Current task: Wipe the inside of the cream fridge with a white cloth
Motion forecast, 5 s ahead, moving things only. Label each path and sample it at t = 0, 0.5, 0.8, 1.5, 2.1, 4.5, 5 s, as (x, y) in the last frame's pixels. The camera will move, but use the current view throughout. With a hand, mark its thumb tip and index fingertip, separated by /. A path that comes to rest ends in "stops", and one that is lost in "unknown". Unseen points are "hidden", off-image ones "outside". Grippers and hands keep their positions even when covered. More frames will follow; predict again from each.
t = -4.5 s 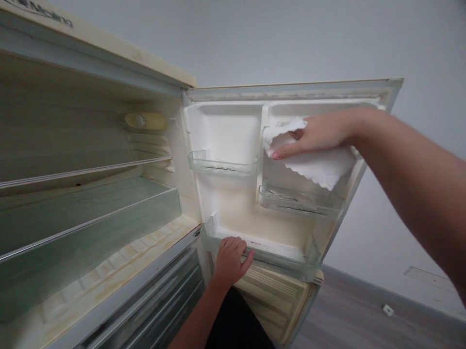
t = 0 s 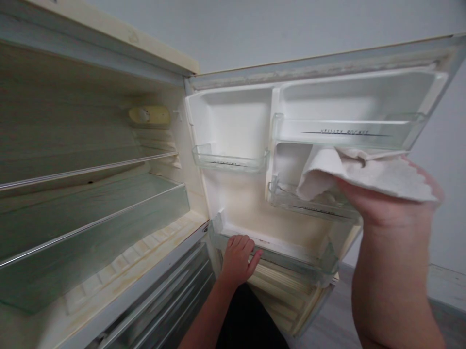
white cloth: (364, 174) (383, 198) (359, 197) (341, 190) (286, 192) hidden hidden
right hand: (394, 143)/(376, 119) (430, 165)/(380, 166) (320, 209)/(313, 194) (327, 203)/(329, 204) (258, 219)/(264, 196) unknown

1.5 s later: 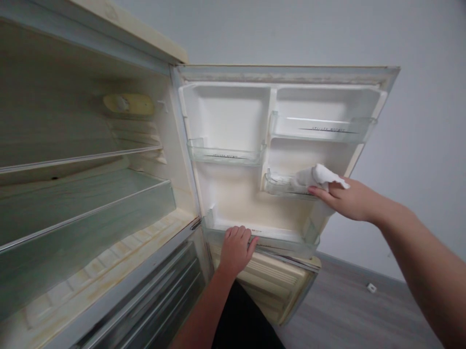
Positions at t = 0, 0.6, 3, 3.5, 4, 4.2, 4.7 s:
white cloth: (319, 178) (275, 182) hidden hidden hidden (271, 209) (308, 220)
right hand: (309, 189)/(309, 191) (251, 207)/(255, 187) unknown

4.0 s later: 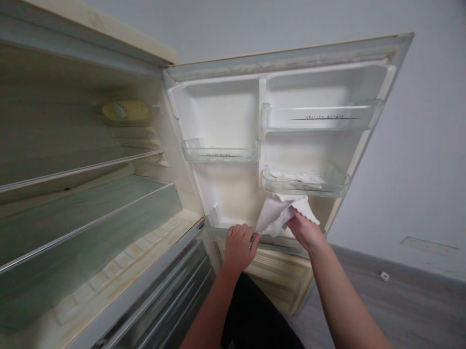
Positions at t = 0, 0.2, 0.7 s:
white cloth: hidden (273, 206) (312, 215)

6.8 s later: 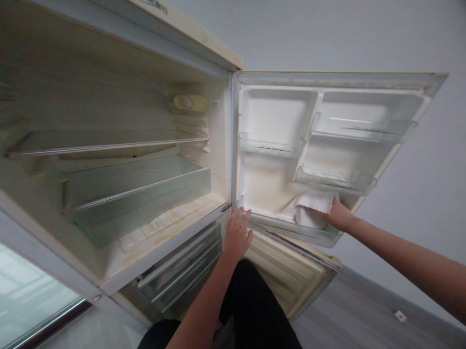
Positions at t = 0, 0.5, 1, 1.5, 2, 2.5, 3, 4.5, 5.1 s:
white cloth: (313, 208) (296, 197) (287, 218) (253, 210) (273, 216) (313, 226) (341, 238) (253, 231) (264, 195)
left hand: (249, 229)/(250, 211) (249, 229)/(250, 211) (251, 231)/(251, 211) (232, 256)/(224, 241) (242, 234)/(238, 219) (257, 228)/(256, 213) (255, 231)/(256, 210) (247, 229)/(254, 211) (255, 231)/(250, 212)
right hand: (319, 211)/(308, 208) (304, 197)/(297, 193) (289, 225)/(276, 210) (232, 218)/(230, 209) (262, 224)/(251, 210) (306, 236)/(298, 219) (344, 238)/(334, 236) (243, 225)/(238, 227) (266, 204)/(256, 190)

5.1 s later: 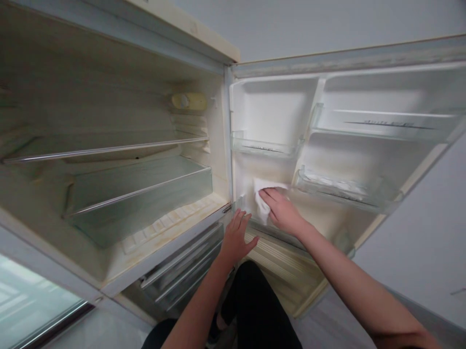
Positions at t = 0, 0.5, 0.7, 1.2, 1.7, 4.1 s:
white cloth: (265, 199) (256, 220) (263, 220) (264, 220) (265, 220) hidden
left hand: (255, 236)/(250, 216) (254, 234)/(250, 215) (253, 229)/(250, 215) (253, 229)/(250, 216) (252, 228)/(250, 216) (74, 313)/(108, 289)
right hand: (267, 209)/(256, 194) (252, 224)/(241, 221) (262, 227)/(254, 225) unknown

